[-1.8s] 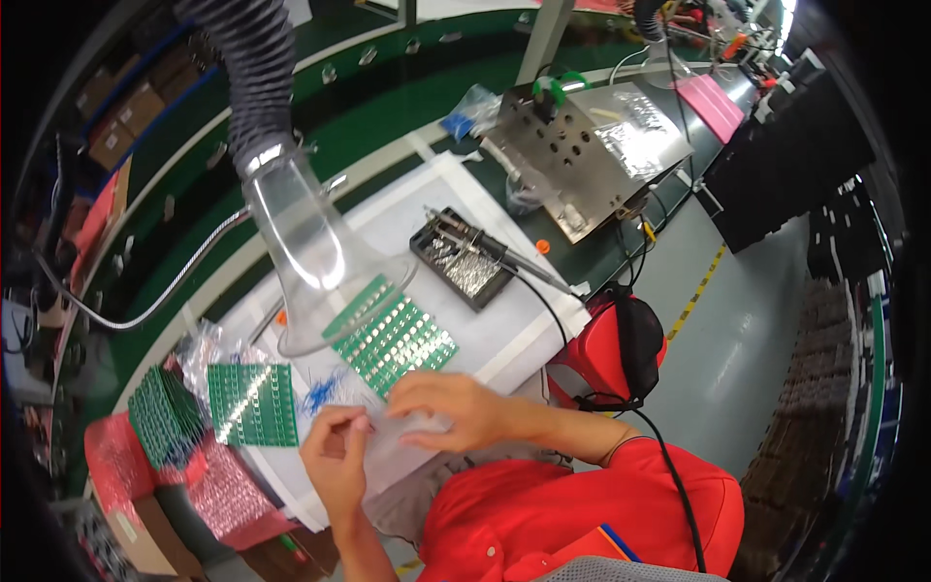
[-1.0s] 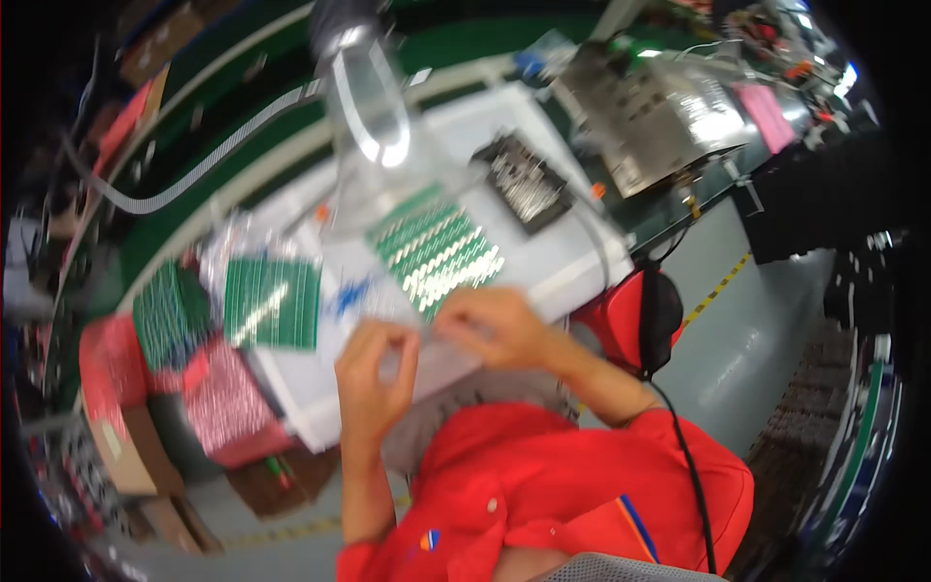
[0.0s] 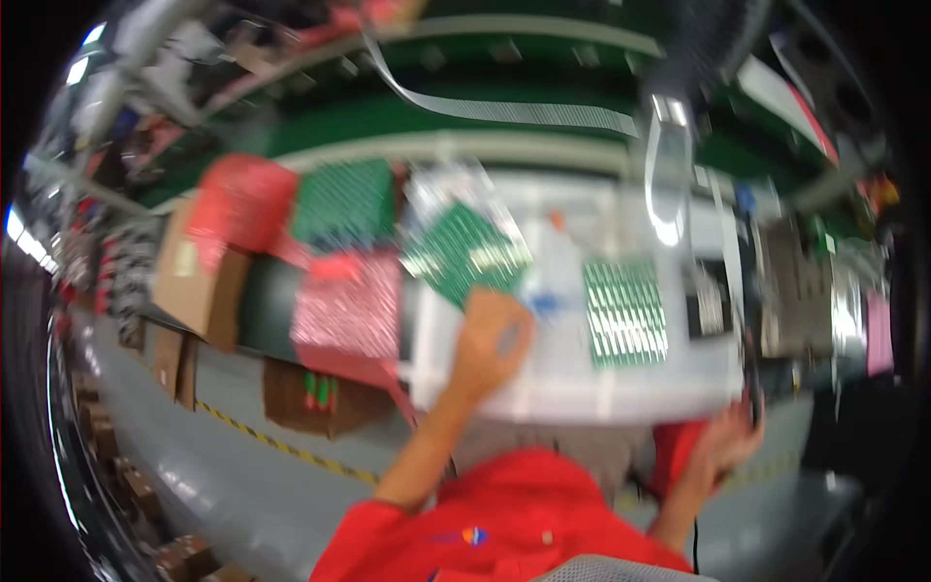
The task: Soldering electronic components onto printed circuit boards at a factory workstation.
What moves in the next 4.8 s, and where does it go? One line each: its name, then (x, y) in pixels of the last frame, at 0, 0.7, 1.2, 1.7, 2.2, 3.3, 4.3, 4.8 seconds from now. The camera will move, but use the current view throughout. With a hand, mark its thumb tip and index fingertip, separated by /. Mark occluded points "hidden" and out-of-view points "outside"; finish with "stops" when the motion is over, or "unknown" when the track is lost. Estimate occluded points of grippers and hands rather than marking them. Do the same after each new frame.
gray soldering iron: (751, 364) (733, 362) (663, 318) (653, 316) stops
left hand: (522, 321)/(522, 320) (569, 290)/(567, 287) (572, 280)/(568, 276) (572, 284)/(569, 280) (569, 281)/(567, 280) (571, 275)/(565, 273) stops
right hand: (762, 413)/(758, 383) (739, 365)/(746, 359) (654, 305)/(669, 302) (640, 309)/(655, 305) (647, 308)/(664, 304) (644, 308)/(658, 303) (636, 307)/(649, 299) (646, 305)/(661, 301)

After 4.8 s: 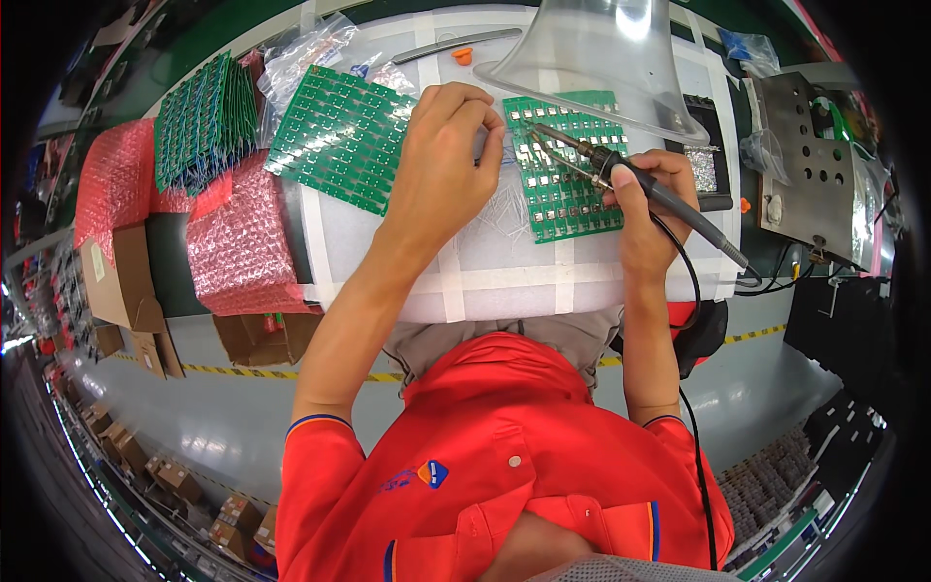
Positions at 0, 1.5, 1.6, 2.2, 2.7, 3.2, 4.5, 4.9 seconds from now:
gray soldering iron: (630, 175) (639, 175) (639, 174) (643, 177) (645, 174) (620, 167) (632, 160) (649, 183)
left hand: (501, 130)/(494, 124) (430, 169)/(424, 159) (438, 160)/(435, 153) (453, 172)/(445, 156) (484, 173)/(483, 134) (566, 196)/(555, 185) (546, 174)/(541, 170) (510, 129)/(505, 129)
right hand: (613, 165)/(634, 159) (623, 167)/(647, 161) (623, 168)/(648, 162) (627, 167)/(651, 162) (631, 168)/(647, 154) (576, 189)/(603, 135) (592, 177)/(615, 133) (630, 167)/(647, 165)

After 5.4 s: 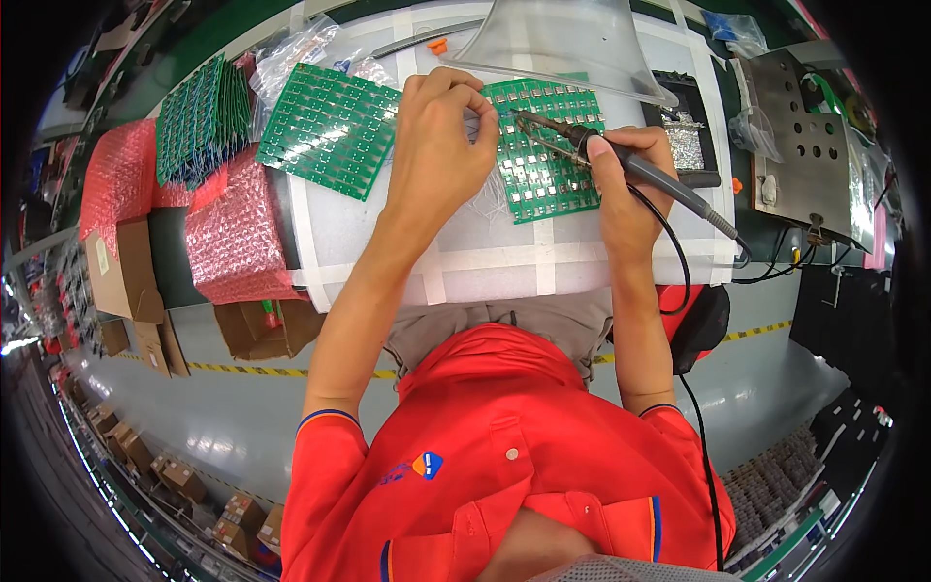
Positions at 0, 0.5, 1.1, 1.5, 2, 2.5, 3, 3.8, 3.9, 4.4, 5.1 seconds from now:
gray soldering iron: (615, 153) (630, 156) (627, 158) (631, 155) (637, 159) (636, 159) (638, 156) (641, 169) (662, 201) (725, 227) (650, 181)
left hand: (489, 115)/(482, 115) (485, 112)/(478, 113) (497, 113)/(495, 112) (495, 115)/(493, 114) (494, 106)/(487, 102) (510, 107)/(504, 103) (509, 105)/(502, 103) (390, 170)/(387, 162) (376, 173)/(375, 168) (374, 172)/(372, 169) (416, 156)/(411, 144)
right hand: (587, 141)/(605, 136) (605, 139)/(626, 139) (603, 138)/(621, 140) (609, 138)/(629, 139) (616, 141)/(636, 144) (611, 137)/(629, 142) (617, 135)/(634, 138) (623, 154)/(637, 148) (646, 190)/(654, 179) (747, 237)/(732, 211) (626, 157)/(627, 149)

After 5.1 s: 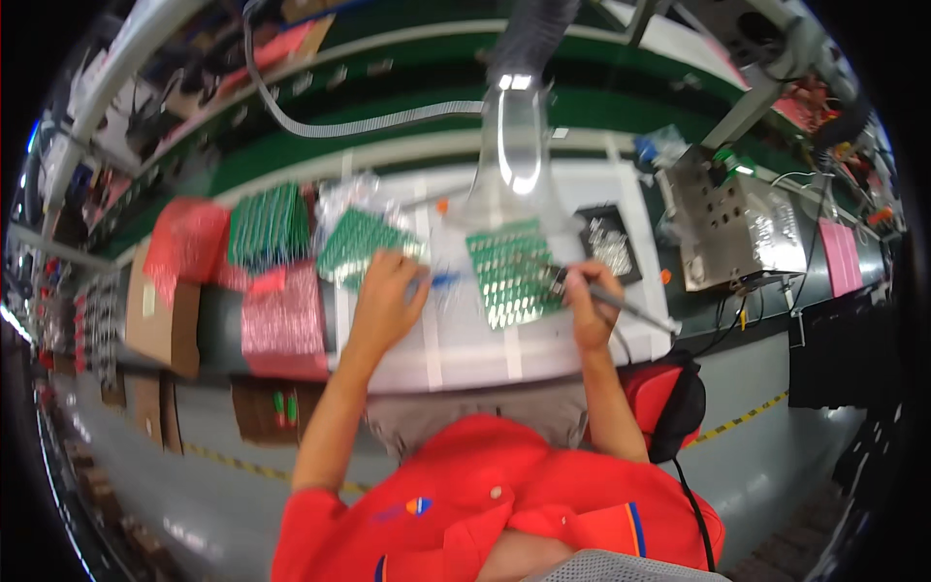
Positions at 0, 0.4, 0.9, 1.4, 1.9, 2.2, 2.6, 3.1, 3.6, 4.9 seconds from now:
gray soldering iron: (586, 288) (580, 274) (584, 276) (584, 276) (585, 277) (584, 276) (583, 281) (546, 280) (546, 283) (583, 294)
short blue wire: hidden hidden hidden hidden hidden hidden (460, 271) (502, 296) (505, 305) (492, 270)
left hand: (426, 283)/(423, 273) (433, 270)/(431, 260) (435, 273)/(434, 270) (426, 272)/(442, 256) (440, 269)/(451, 251) (444, 264)/(449, 251) (450, 272)/(450, 265) (495, 297)/(497, 286) (500, 311)/(503, 302) (484, 270)/(481, 269)
right hand: (567, 274)/(568, 269) (573, 265)/(576, 260) (576, 266)/(578, 260) (576, 268)/(578, 261) (578, 267)/(580, 260) (577, 269)/(579, 261) (577, 275)/(577, 266) (510, 306)/(532, 260) (511, 306)/(531, 263) (568, 292)/(577, 277)

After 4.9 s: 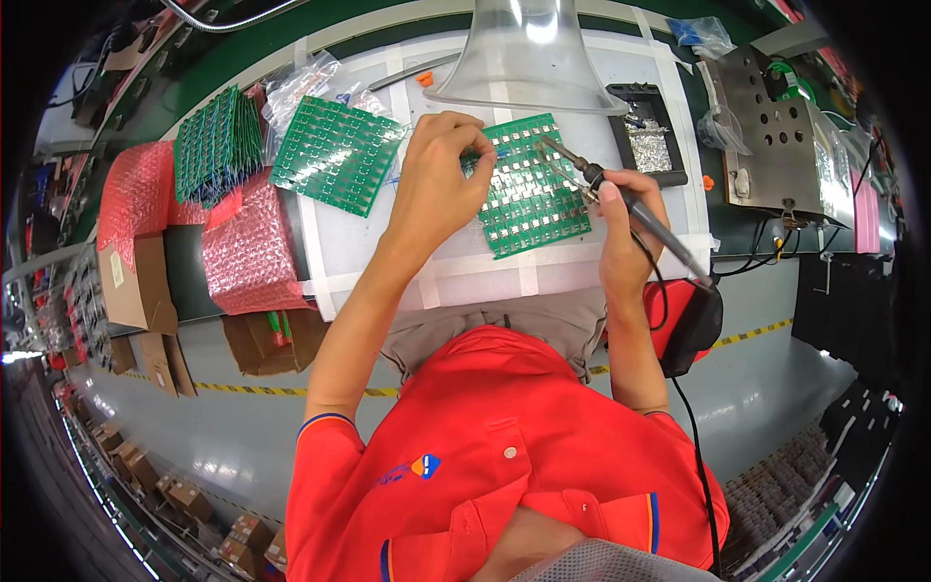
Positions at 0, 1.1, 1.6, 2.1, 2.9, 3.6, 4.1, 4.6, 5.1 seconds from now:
gray soldering iron: (617, 194) (608, 185) (613, 185) (625, 190) (618, 187) (600, 164) (599, 159) (628, 181) (621, 188)
short blue wire: (496, 157) (509, 157) (508, 159) (513, 157) (521, 155) (541, 168) (553, 180) hidden hidden
left hand: (486, 157)/(482, 156) (493, 158)/(485, 158) (495, 157)/(491, 154) (500, 153)/(494, 150) (508, 156)/(501, 158) (522, 175)/(516, 172) (539, 185)/(537, 181) (503, 151)/(501, 148) (501, 153)/(499, 151)
right hand: (597, 189)/(608, 171) (588, 172)/(608, 174) (594, 171)/(615, 173) (609, 174)/(627, 178) (598, 172)/(617, 176) (564, 182)/(581, 143) (562, 183)/(581, 135) (602, 169)/(621, 159) (599, 172)/(617, 174)

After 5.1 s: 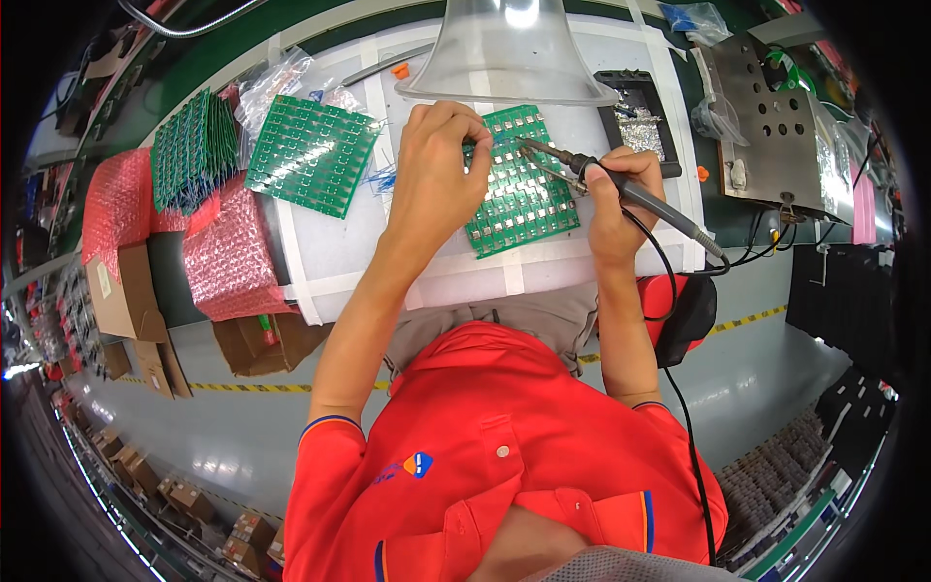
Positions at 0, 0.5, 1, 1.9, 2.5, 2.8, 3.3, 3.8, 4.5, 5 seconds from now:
gray soldering iron: (611, 180) (615, 177) (617, 176) (633, 185) (619, 179) (618, 180) (631, 183) stops
left hand: (483, 146)/(481, 143) (491, 140)/(487, 140) (493, 140)/(489, 139) (506, 134)/(502, 136) (506, 137)/(502, 137) (507, 137)/(503, 138) (501, 136)/(495, 139) (520, 129)/(515, 127) stops
right hand: (588, 164)/(607, 166) (591, 162)/(611, 163) (594, 162)/(616, 162) (614, 170)/(635, 173) (593, 165)/(612, 164) (592, 167)/(611, 166) (610, 168)/(631, 168) stops

